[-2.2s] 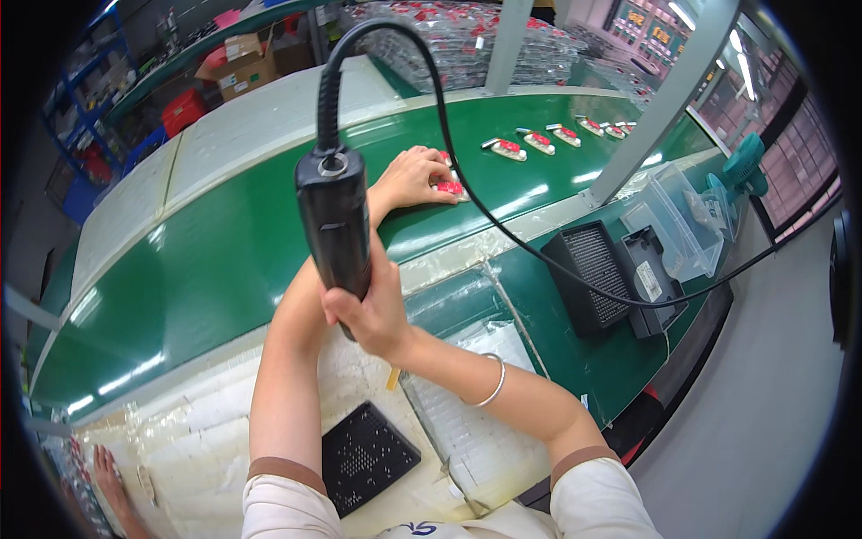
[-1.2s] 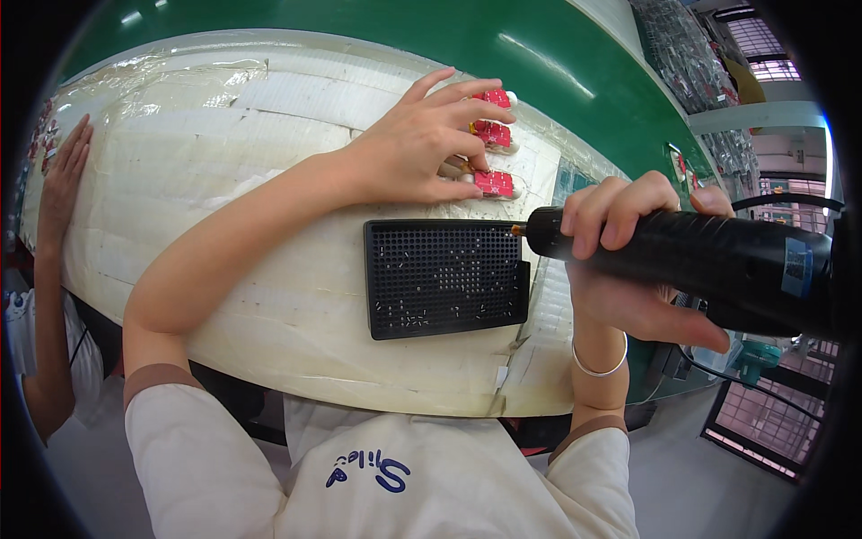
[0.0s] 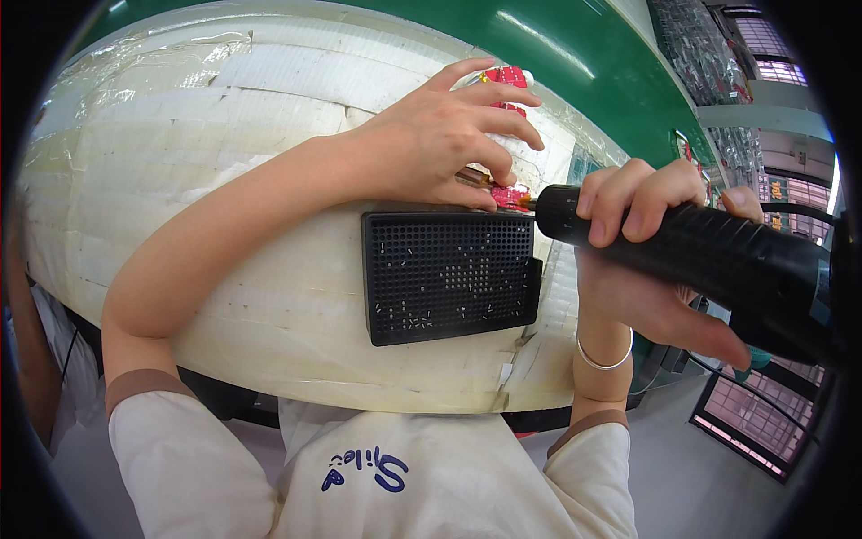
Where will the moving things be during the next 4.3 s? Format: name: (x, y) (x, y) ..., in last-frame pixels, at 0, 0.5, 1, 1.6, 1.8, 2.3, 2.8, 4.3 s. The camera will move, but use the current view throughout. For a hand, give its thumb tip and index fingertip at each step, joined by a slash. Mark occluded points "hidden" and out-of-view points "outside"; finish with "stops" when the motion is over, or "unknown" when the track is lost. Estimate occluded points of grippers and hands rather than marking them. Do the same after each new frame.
black electric screwdriver: (694, 253) (681, 244) (677, 276) (676, 265) (678, 267) (686, 279) (696, 237) (664, 278)
red circuit board in white housing: (506, 197) (505, 197) (495, 194) (492, 192) (494, 193) (499, 196) (504, 199) (357, 192)
left hand: (486, 198)/(490, 182) (487, 199)/(491, 183) (469, 192)/(482, 167) (474, 210)/(490, 185) (468, 241)/(473, 212) (485, 234)/(480, 222) (481, 202)/(472, 189) (487, 130)/(505, 99)
right hand: (721, 400)/(761, 191) (722, 378)/(739, 164) (726, 426)/(755, 207) (718, 418)/(728, 187) (710, 422)/(725, 195) (712, 441)/(754, 213) (733, 391)/(774, 178) (713, 424)/(729, 213)

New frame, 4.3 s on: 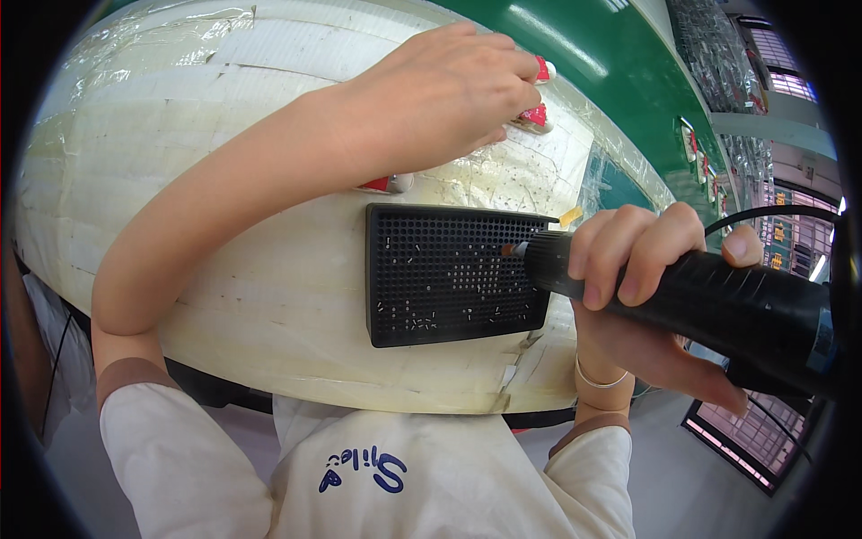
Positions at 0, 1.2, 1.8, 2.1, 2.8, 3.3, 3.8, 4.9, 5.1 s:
black electric screwdriver: (687, 296) (707, 240) (686, 304) (686, 305) (706, 256) (694, 315) (682, 290) (712, 294) (696, 288)
red circuit board in white housing: (531, 115) (518, 200) (517, 195) (526, 198) (530, 201) (441, 169) hidden hidden hidden
red circuit board in white housing: (540, 69) (540, 69) (540, 69) (540, 69) (540, 69) (540, 69) (527, 178) (528, 185) (531, 184)
left hand: (510, 124)/(531, 94) (490, 198)/(512, 184) (481, 182)/(510, 177) (489, 182)/(516, 175) (498, 189)/(519, 181) (441, 150)/(467, 131) (508, 166)/(534, 155) (494, 175)/(515, 160) (500, 184)/(529, 153)
right hand: (717, 442)/(759, 241) (750, 366)/(773, 173) (709, 462)/(764, 253) (701, 466)/(760, 255) (747, 411)/(791, 200) (720, 487)/(812, 280) (713, 469)/(773, 238) (731, 473)/(807, 252) (716, 471)/(771, 236)

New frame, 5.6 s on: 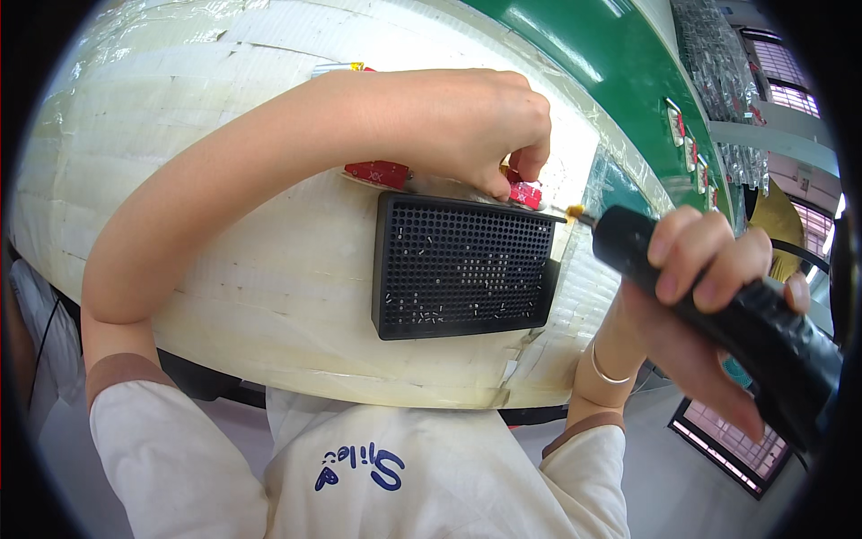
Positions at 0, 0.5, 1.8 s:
black electric screwdriver: (714, 294) (700, 232) (714, 287)
left hand: (503, 183)/(511, 169) (499, 181)/(510, 173) (534, 218)/(523, 205)
right hand: (719, 474)/(810, 294) (741, 363)/(758, 175) (735, 457)/(802, 274)

